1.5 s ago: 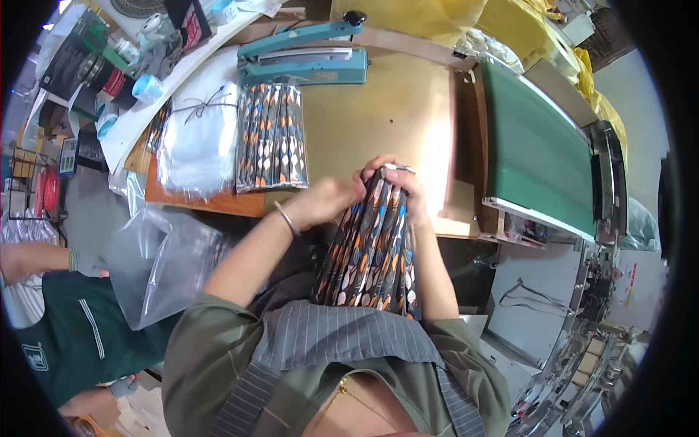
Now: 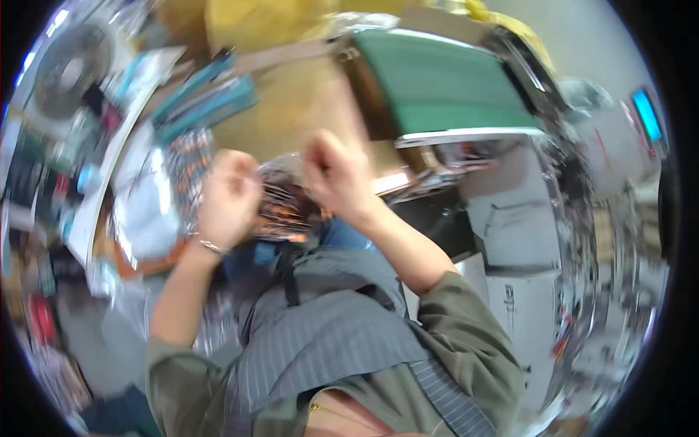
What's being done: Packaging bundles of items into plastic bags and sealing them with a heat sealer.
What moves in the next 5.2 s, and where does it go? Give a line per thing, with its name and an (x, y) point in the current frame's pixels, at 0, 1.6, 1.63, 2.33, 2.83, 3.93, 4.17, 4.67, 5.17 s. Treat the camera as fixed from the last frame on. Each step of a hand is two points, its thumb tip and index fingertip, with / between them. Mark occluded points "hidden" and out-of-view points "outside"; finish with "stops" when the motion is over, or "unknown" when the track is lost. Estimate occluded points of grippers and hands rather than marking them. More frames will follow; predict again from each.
teal heat sealer: (194, 87) (173, 90) (172, 90) (195, 101) (194, 87) stops
bundle of wrapped chopsticks: (282, 204) (211, 143) (212, 143) (218, 151) (193, 174) stops
clear plastic bag: (280, 197) (209, 138) (211, 140) (218, 147) (192, 172) stops
two patterned chopstick packets: hidden hidden hidden hidden (502, 90) (297, 157) (266, 161) (246, 165) (211, 141)
bare wooden chopsticks: hidden hidden hidden hidden hidden hidden hidden (275, 132) (280, 214)
left hand: (250, 180)/(246, 171) (209, 131)/(209, 139) (205, 128)/(205, 138) (207, 137)/(209, 137) (154, 153)/(141, 152) (286, 178)/(298, 194) (265, 192)/(281, 214) (252, 199)/(266, 217) (231, 170)/(254, 184)
right hand: (306, 159)/(314, 156) (193, 50)/(206, 43) (191, 47)/(203, 43) (229, 68)/(238, 73) (496, 114)/(505, 101) (351, 79)/(350, 95) (344, 88)/(321, 114) (284, 146)/(275, 144) (291, 193)/(276, 177)

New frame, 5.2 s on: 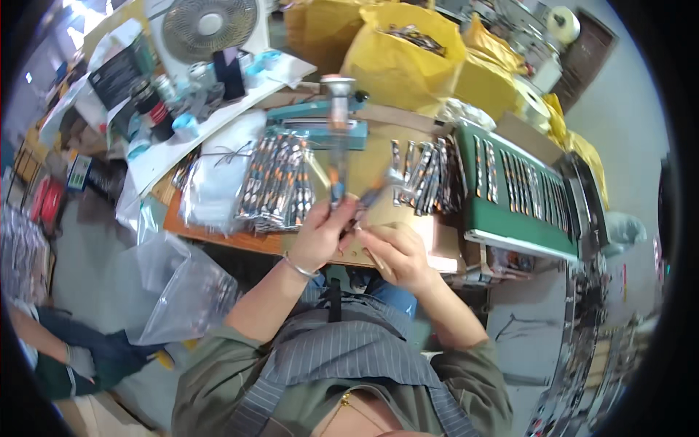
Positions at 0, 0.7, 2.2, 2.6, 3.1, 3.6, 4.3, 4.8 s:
two patterned chopstick packets: (342, 169) (379, 204) (436, 170) (462, 37) hidden hidden hidden hidden
bare wooden chopsticks: (369, 251) (434, 148) hidden hidden hidden hidden hidden hidden
two patterned chopstick packets: hidden hidden hidden hidden (183, 171) (196, 167) (189, 169) (304, 168)
left hand: (348, 200)/(360, 219) (352, 233)/(356, 251) (433, 167)/(430, 180) (429, 67)/(421, 66) (176, 183)/(178, 181) (192, 179)/(184, 171) (187, 180)/(181, 184) (292, 199)/(297, 204)
right hand: (383, 239)/(380, 222) (399, 167)/(396, 181) (553, 362)/(566, 362) (511, 347)/(524, 349) (446, 311)/(449, 303) (446, 315)/(446, 314) (442, 312)/(445, 307) (403, 200)/(410, 183)

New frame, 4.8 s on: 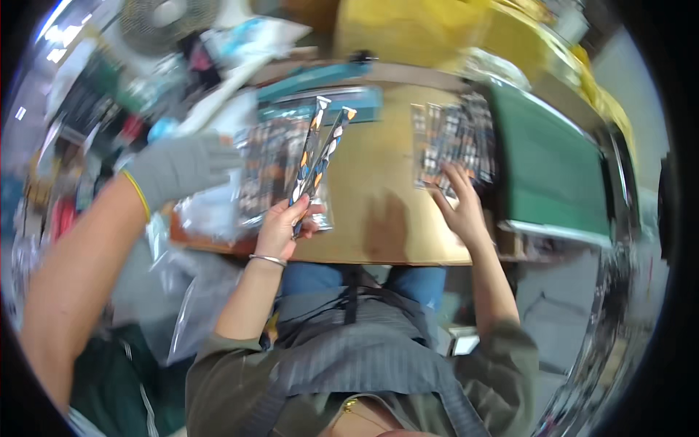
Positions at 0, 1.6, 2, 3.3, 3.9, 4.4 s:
bundle of wrapped chopsticks: (453, 142) (385, 257) (352, 290) (398, 300) (441, 169) (427, 182)
clear plastic bag: hidden hidden (227, 187) (401, 274) (440, 168) (428, 179)
left hand: (306, 197)/(313, 199) (394, 239)/(402, 233) (237, 175)/(229, 175) (386, 334)/(358, 334) (372, 122)/(376, 135) (390, 121)/(394, 121)
right hand: (438, 192)/(447, 169) (380, 201)/(371, 155) (349, 217)/(344, 222) (401, 330)/(404, 331) (480, 141)/(480, 129) (488, 148)/(509, 105)

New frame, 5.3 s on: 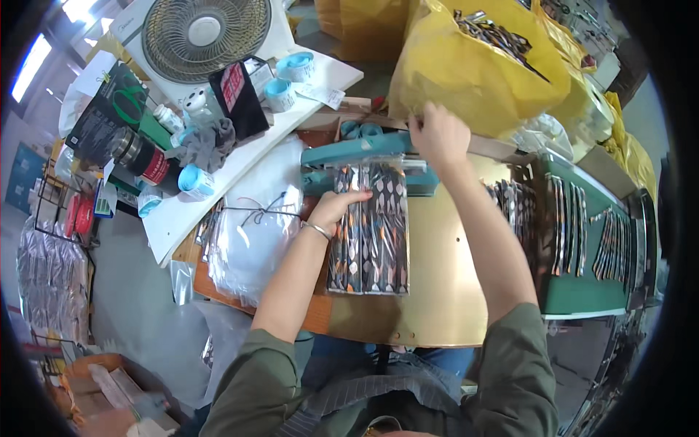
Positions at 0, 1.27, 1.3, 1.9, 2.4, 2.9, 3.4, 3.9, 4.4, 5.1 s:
bundle of wrapped chopsticks: (369, 229) (344, 250) stops
clear plastic bag: (369, 225) (344, 250) stops
bundle of wrapped chopsticks: (511, 210) (511, 210) (511, 210) (511, 210) (511, 210) (497, 221) (468, 226) (472, 230) (479, 221) (432, 359)
clear plastic bag: hidden hidden hidden (255, 240) (373, 308) (350, 240) (395, 217) (395, 217) (395, 217) hidden
left hand: (367, 195)/(366, 195) (406, 249)/(402, 236) (402, 251)/(398, 238) (255, 239)/(256, 239) (321, 311)/(345, 308) (424, 241)/(400, 219) (446, 224)/(420, 197) (456, 198)/(416, 188) (477, 258)/(462, 204) (407, 314)/(437, 300)
right hand: (415, 118)/(426, 124) (549, 221)/(551, 207) (548, 224)/(550, 210) (499, 313)/(497, 294) (421, 279)/(433, 285) (491, 223)/(526, 204) (601, 233)/(607, 246) (509, 198)/(519, 212) (471, 242)/(481, 205) (434, 314)/(423, 280)

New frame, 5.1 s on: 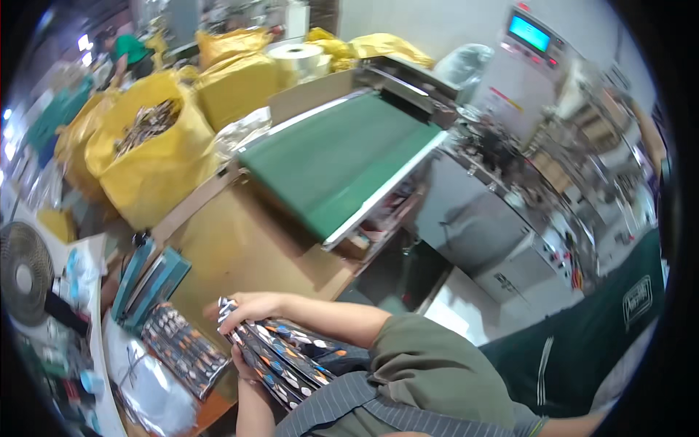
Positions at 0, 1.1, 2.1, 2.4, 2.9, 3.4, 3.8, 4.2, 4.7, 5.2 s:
bundle of wrapped chopsticks: (183, 347) (183, 347) (183, 347) (183, 347) (183, 347) (183, 347) (183, 347) (183, 347) (206, 412) outside
clear plastic bag: (183, 347) (183, 347) (183, 347) (183, 347) (183, 347) (183, 347) (183, 347) (183, 347) (206, 412) outside
bundle of wrapped chopsticks: (278, 355) (283, 341) (213, 289) (219, 290) (181, 325) (185, 321) (176, 319) (185, 320) (175, 399) outside
clear plastic bag: hidden (261, 327) (218, 277) (224, 280) (191, 307) (190, 317) (183, 317) (188, 318) (175, 391) outside
left hand: (229, 346)/(250, 317) (287, 352)/(281, 362) (172, 269)/(180, 265) (165, 274)/(173, 272) (154, 293)/(129, 267) (166, 305)/(169, 302) (157, 311)/(152, 312) (161, 337)/(162, 347) (167, 402)/(157, 397) outside
right hand: (225, 331)/(210, 318) (306, 324)/(316, 321) (246, 225)/(246, 224) (237, 222)/(235, 221) (178, 263)/(192, 263) (114, 241)/(124, 229) (153, 235)/(161, 236) (148, 237)/(160, 223) (200, 392)/(183, 377) outside

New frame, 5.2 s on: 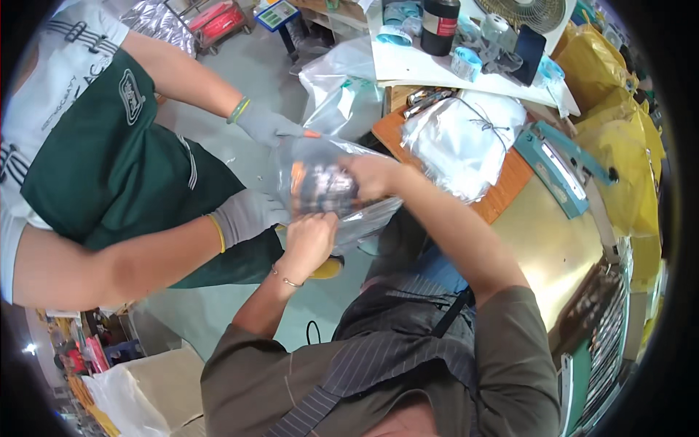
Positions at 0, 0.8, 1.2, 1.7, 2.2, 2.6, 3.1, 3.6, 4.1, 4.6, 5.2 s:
bundle of wrapped chopsticks: (324, 191) (327, 173) hidden hidden hidden hidden hidden hidden hidden hidden hidden
clear plastic bag: (324, 191) (327, 173) hidden hidden hidden hidden hidden hidden hidden hidden hidden
bundle of wrapped chopsticks: (595, 311) (595, 311) (595, 311) (595, 311) (607, 274) (559, 265) (553, 252) (557, 265) (555, 263) (574, 254) (508, 317)
clear plastic bag: hidden (475, 143) (556, 245) (597, 214) (578, 244) (578, 244) (578, 244) (578, 244) (578, 244) (578, 244) (575, 255)
large translucent plastic sack: (333, 194) (357, 177) stops
left hand: (334, 230)/(328, 227) (477, 140)/(472, 140) (538, 219)/(539, 233) (581, 237)/(587, 230) (571, 272)/(572, 251) (540, 232)/(539, 216) (540, 225)/(541, 216) (540, 237)/(543, 223) (577, 246)/(566, 247) (562, 271)/(582, 222) (544, 285)/(534, 301)
right hand: (360, 202)/(338, 170) (540, 329)/(536, 323) (551, 249)/(538, 248) (543, 329)/(562, 330) (555, 286)/(573, 285) (571, 335)/(587, 334) (588, 332)/(596, 346) (610, 327)/(615, 333) (574, 250)/(575, 264) (575, 273)/(607, 246) (560, 280)/(551, 263)

